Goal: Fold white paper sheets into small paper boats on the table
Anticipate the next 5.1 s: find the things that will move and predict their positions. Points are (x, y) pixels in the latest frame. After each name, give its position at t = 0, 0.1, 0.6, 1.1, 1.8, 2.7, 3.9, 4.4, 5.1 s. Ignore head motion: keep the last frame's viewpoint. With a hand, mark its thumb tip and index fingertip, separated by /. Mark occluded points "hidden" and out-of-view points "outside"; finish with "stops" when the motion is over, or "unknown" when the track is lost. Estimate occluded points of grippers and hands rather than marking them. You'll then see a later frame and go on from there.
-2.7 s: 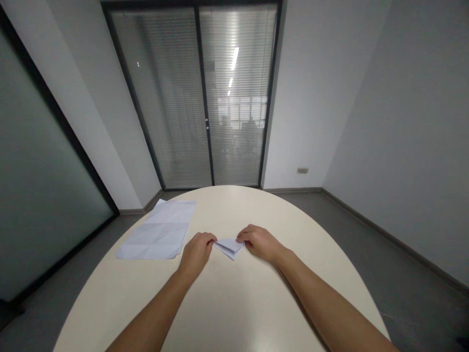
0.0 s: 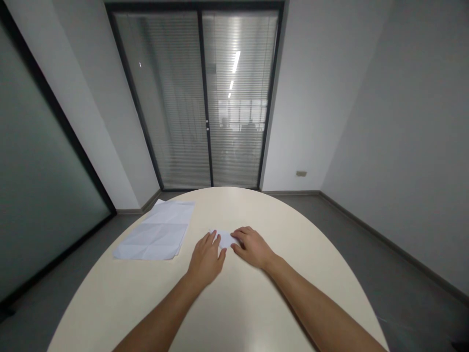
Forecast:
left hand: (224, 248)/(222, 237) (222, 248)/(221, 237) (217, 247)/(223, 238) (216, 245)/(222, 231) (221, 243)/(217, 223) (218, 242)/(222, 236) (223, 251)/(225, 238) (224, 250)/(227, 242) (224, 250)/(228, 248)
right hand: (233, 245)/(230, 235) (233, 245)/(231, 235) (232, 248)/(230, 238) (233, 246)/(228, 233) (229, 244)/(223, 235) (232, 236)/(231, 231) (230, 256)/(223, 237) (228, 252)/(228, 252) (229, 256)/(229, 256)

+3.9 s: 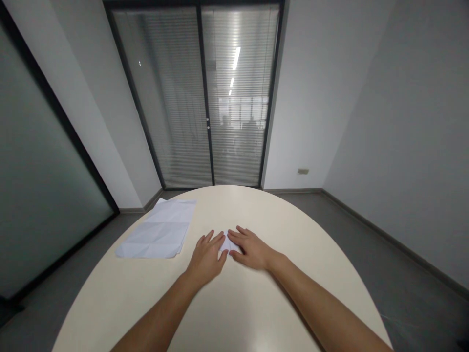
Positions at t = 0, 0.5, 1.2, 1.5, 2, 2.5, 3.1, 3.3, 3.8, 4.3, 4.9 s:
left hand: (225, 250)/(227, 237) (226, 249)/(229, 241) (226, 248)/(230, 246) (226, 249)/(230, 244) (228, 251)/(232, 245) (228, 249)/(230, 236) (227, 247)/(228, 239) (226, 247)/(229, 239) (225, 248)/(228, 235) (228, 252)/(228, 239) (220, 235)/(223, 233)
right hand: (232, 255)/(225, 236) (230, 251)/(230, 251) (231, 254)/(231, 254) (231, 254)/(231, 255) (233, 249)/(229, 237) (232, 251)/(229, 231) (231, 245)/(226, 236) (231, 242)/(229, 237) (232, 242)/(228, 230) (234, 242)/(233, 233) (232, 234)/(228, 230)

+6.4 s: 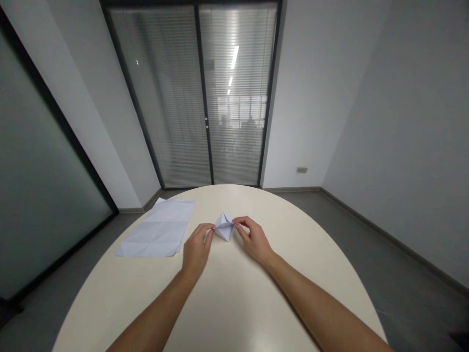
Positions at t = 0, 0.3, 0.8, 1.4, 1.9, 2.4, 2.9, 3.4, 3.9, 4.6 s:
folded white paper boat: (224, 228) (227, 227) (227, 225) (229, 230) (228, 235) (226, 238) stops
left hand: (212, 231)/(216, 228) (210, 228)/(211, 226) (208, 225)/(206, 226) (213, 231)/(215, 230) (219, 240)/(223, 227) (218, 242)/(223, 242) (214, 244)/(223, 240) (222, 248)/(228, 235) (225, 250)/(227, 235) (222, 245)/(227, 238)
right hand: (237, 225)/(234, 223) (245, 218)/(244, 218) (251, 215)/(250, 218) (233, 243)/(232, 215) (233, 238)/(232, 234) (232, 240)/(231, 240) (233, 244)/(223, 237) (226, 256)/(225, 232) (228, 249)/(231, 228) (235, 245)/(227, 234)

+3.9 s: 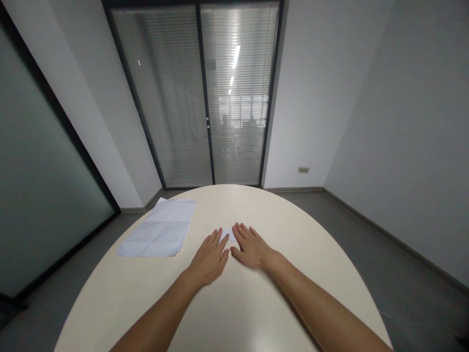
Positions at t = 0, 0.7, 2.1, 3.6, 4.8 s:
folded white paper boat: (229, 239) (229, 240) (229, 233) (230, 231) (261, 209)
left hand: (227, 250)/(229, 236) (224, 245)/(229, 239) (216, 236)/(219, 235) (224, 241)/(227, 234) (219, 245)/(219, 235)
right hand: (230, 249)/(233, 228) (238, 246)/(228, 234) (242, 230)/(240, 230) (229, 249)/(227, 227) (268, 221)/(260, 215)

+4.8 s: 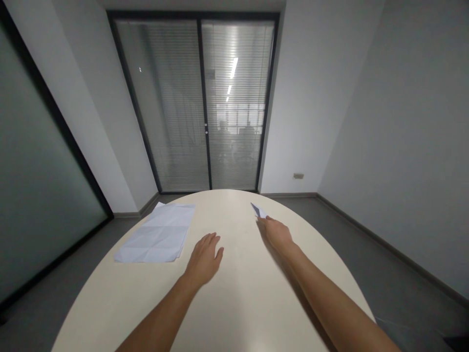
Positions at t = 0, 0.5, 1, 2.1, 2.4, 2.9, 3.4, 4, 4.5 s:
folded white paper boat: (260, 213) (279, 208) stops
creased white paper sheet: (157, 234) (157, 234) (157, 234) (162, 232) (163, 231) (163, 233) (170, 230) (224, 254) (245, 277)
left hand: (221, 248)/(221, 238) (222, 246)/(222, 237) (223, 247)/(224, 238) (188, 235)/(184, 231) (184, 235)/(184, 239) (181, 233)/(182, 227) (192, 228)/(194, 230) (249, 261)/(251, 258) (243, 270)/(242, 247)
right hand: (267, 225)/(259, 219) (283, 219)/(276, 216) (278, 222)/(272, 209) (248, 237)/(250, 225) (247, 237)/(250, 225) (248, 238)/(250, 226) (248, 238)/(250, 226) (245, 236)/(241, 227) (235, 236)/(230, 233)

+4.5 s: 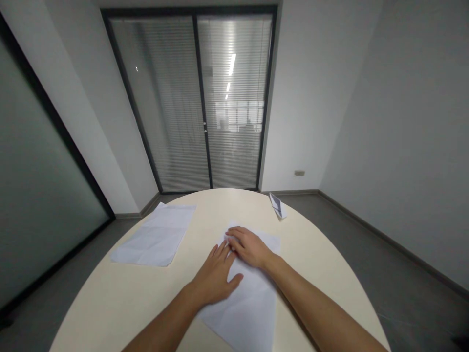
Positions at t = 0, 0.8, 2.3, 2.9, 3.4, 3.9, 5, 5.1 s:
creased white paper sheet: (242, 284) (238, 275) (226, 242) (237, 234) (237, 235) (232, 237) (224, 228) (224, 227)
left hand: (239, 276)/(239, 251) (233, 264)/(231, 245) (220, 250)/(223, 238) (219, 257)/(224, 244) (217, 249)/(224, 242) (222, 261)/(226, 247) (219, 256)/(221, 247) (219, 256)/(221, 247)
right hand: (231, 239)/(226, 236) (226, 243)/(223, 233) (228, 250)/(228, 235) (238, 241)/(240, 227) (238, 243)/(238, 229) (237, 244)/(234, 234) (233, 251)/(229, 240) (233, 250)/(229, 240)

